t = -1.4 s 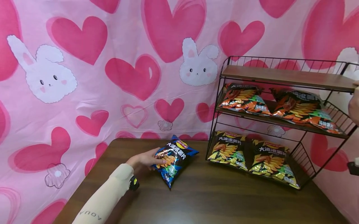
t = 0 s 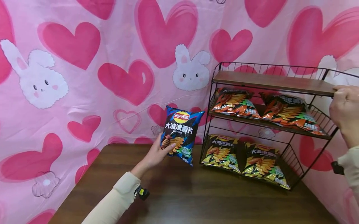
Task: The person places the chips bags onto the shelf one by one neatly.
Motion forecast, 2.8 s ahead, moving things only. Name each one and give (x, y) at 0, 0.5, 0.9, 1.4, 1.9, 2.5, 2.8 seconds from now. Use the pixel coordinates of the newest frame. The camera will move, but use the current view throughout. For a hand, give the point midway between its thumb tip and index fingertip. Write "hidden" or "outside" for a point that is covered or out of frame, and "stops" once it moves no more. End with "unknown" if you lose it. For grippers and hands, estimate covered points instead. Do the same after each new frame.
blue Lay's chips bag: (181, 134) (192, 124) (211, 119) (250, 112) (275, 77) (289, 66) hidden
left hand: (172, 139) (184, 128) (201, 124) (236, 113) (261, 76) (270, 56) unknown
right hand: (339, 90) (345, 88) (344, 88) (348, 95) (347, 89) (346, 95) unknown

